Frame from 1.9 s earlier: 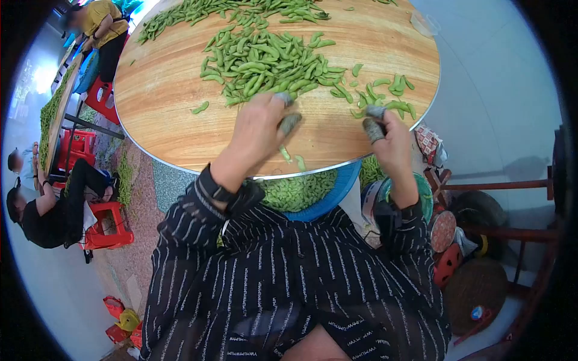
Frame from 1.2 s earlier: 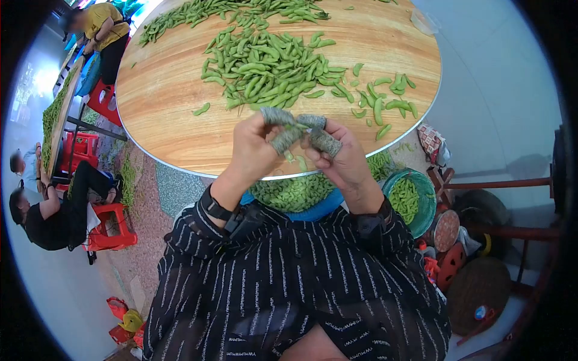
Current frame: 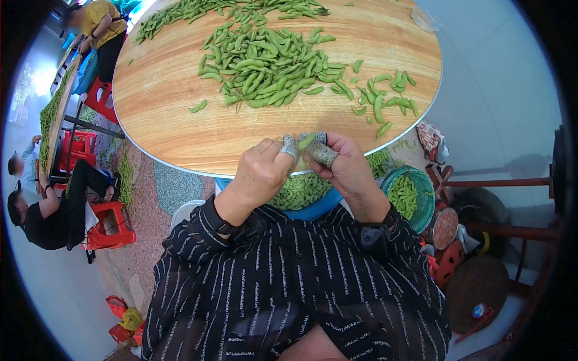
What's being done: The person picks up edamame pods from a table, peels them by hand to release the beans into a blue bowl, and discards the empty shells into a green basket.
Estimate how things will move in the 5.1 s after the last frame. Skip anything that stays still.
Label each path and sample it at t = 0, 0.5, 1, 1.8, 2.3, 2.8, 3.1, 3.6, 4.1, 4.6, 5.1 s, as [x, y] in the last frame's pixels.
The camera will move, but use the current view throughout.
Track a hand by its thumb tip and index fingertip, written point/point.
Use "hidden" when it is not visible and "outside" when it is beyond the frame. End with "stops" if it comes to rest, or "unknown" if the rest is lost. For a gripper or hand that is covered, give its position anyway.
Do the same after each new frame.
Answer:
green edamame pod: [306, 141] [308, 143] [307, 145] [319, 133] [349, 119] stops
green edamame pod: hidden hidden hidden hidden hidden [291, 90] [298, 126] [297, 135] [299, 141] [299, 142] [295, 141]
left hand: [288, 161]/[291, 150] [289, 163]/[292, 155] [299, 158]/[296, 147] [290, 163]/[295, 149] [275, 98]/[269, 92] [285, 99]/[286, 91] [295, 130]/[298, 117] [284, 152]/[288, 141] [291, 157]/[291, 140] [299, 154]/[291, 151] [284, 141]/[288, 157]
right hand: [311, 148]/[305, 148] [310, 150]/[306, 150] [307, 156]/[303, 147] [327, 141]/[328, 131] [292, 154]/[288, 146] [300, 139]/[295, 117] [302, 141]/[297, 129] [319, 141]/[315, 138] [307, 152]/[303, 153] [302, 152]/[301, 152] [302, 152]/[298, 152]

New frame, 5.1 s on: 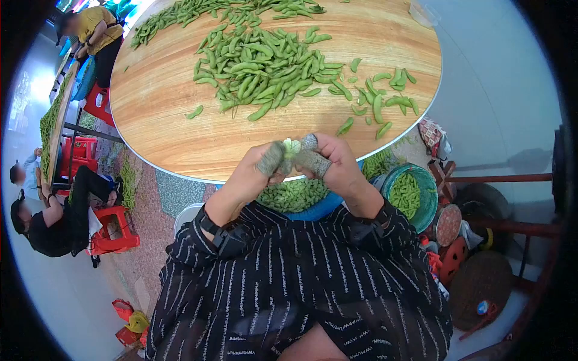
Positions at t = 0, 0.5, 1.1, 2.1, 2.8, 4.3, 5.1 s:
green edamame pod: [291, 147] [293, 150] [289, 144] [366, 100] stops
green edamame pod: [260, 112] [260, 112] [260, 112] [260, 112] [284, 137] [292, 143] [271, 146]
left hand: [280, 147]/[286, 163] [283, 166]/[282, 150] [286, 150]/[291, 156] [290, 164]/[287, 159] [276, 158]/[271, 136] [278, 131]/[287, 141] [269, 129]/[277, 128]
right hand: [299, 158]/[295, 158] [298, 154]/[293, 157] [300, 164]/[297, 157] [342, 134]/[340, 122] [301, 143]/[293, 146] [301, 155]/[298, 154] [290, 156]/[292, 148]

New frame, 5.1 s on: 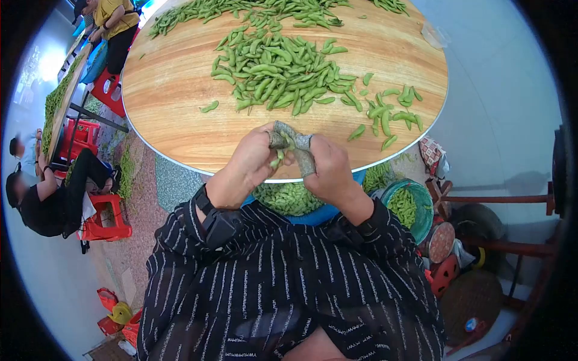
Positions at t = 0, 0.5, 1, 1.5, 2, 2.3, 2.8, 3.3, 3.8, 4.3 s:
green edamame pod: [287, 144] [332, 123] [360, 118] stops
green edamame pod: hidden hidden hidden [248, 120] [299, 141] [294, 140] [300, 145] [301, 148] [295, 150] [305, 147]
left hand: [285, 129]/[293, 129] [300, 157]/[303, 139] [250, 120]/[244, 108] [240, 124]/[236, 111] [292, 149]/[301, 139] [289, 157]/[290, 154] [296, 166]/[284, 159] [298, 165]/[290, 156] [276, 139]/[291, 162] [297, 164]/[291, 157]
right hand: [303, 156]/[306, 149] [339, 135]/[336, 125] [370, 142]/[366, 123] [304, 156]/[303, 133] [305, 154]/[292, 138] [312, 147]/[304, 133] [310, 157]/[303, 156] [311, 161]/[306, 154] [303, 162]/[298, 149] [307, 161]/[300, 155]

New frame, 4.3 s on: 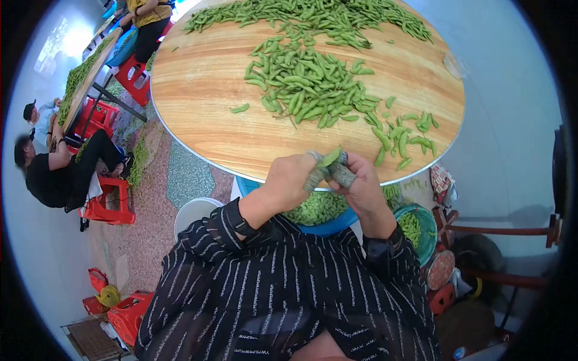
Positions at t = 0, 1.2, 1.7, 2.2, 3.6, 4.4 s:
green edamame pod: [330, 158] [327, 160] [318, 171] [392, 133] hidden hidden
left hand: [320, 172]/[315, 165] [320, 168]/[320, 154] [314, 171]/[319, 162] [307, 188]/[311, 180] [318, 167]/[320, 165] [307, 174]/[313, 161]
right hand: [331, 171]/[325, 164] [332, 170]/[330, 168] [331, 179]/[328, 175] [396, 150]/[398, 137] [333, 156]/[328, 151] [332, 168]/[327, 166]

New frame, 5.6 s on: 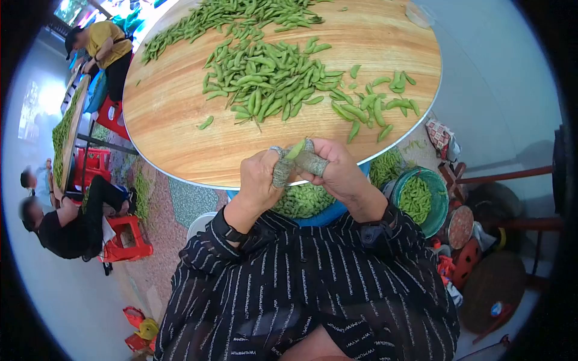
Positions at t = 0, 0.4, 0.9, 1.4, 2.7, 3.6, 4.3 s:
green edamame pod: [295, 150] [291, 156] [294, 157] [289, 163] hidden hidden hidden
green edamame pod: hidden hidden hidden hidden hidden [274, 148] [289, 148]
left hand: [292, 163]/[283, 160] [271, 137]/[290, 162] [292, 155]/[284, 153] [284, 159]/[285, 155] [232, 118]/[229, 112] [267, 146]/[270, 150] [276, 165]/[273, 147]
right hand: [301, 160]/[295, 159] [304, 158]/[296, 151] [297, 162]/[295, 160] [302, 165]/[299, 159] [299, 157]/[293, 145] [284, 157]/[279, 156] [294, 156]/[288, 154]

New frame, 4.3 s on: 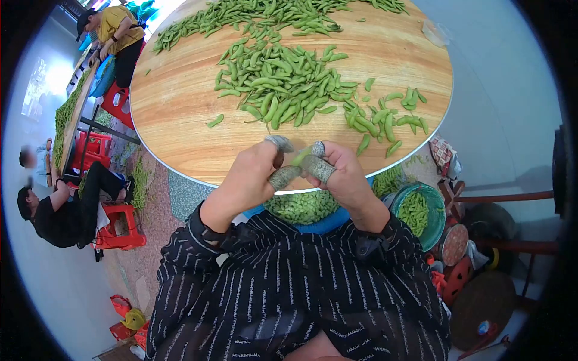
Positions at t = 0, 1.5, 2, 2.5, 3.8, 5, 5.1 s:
green edamame pod: [302, 156] [298, 171] [297, 169] [355, 119] hidden hidden hidden
green edamame pod: hidden hidden hidden hidden [293, 127] [307, 154] [308, 156]
left hand: [287, 172]/[285, 154] [287, 159]/[292, 167] [294, 177]/[296, 178] [287, 196]/[292, 172] [282, 143]/[284, 138] [297, 178]/[294, 164] [301, 180]/[298, 171]
right hand: [306, 165]/[301, 162] [313, 181]/[308, 168] [311, 175]/[311, 168] [366, 142]/[368, 136] [320, 145]/[312, 134] [313, 169]/[305, 163] [312, 169]/[303, 163]

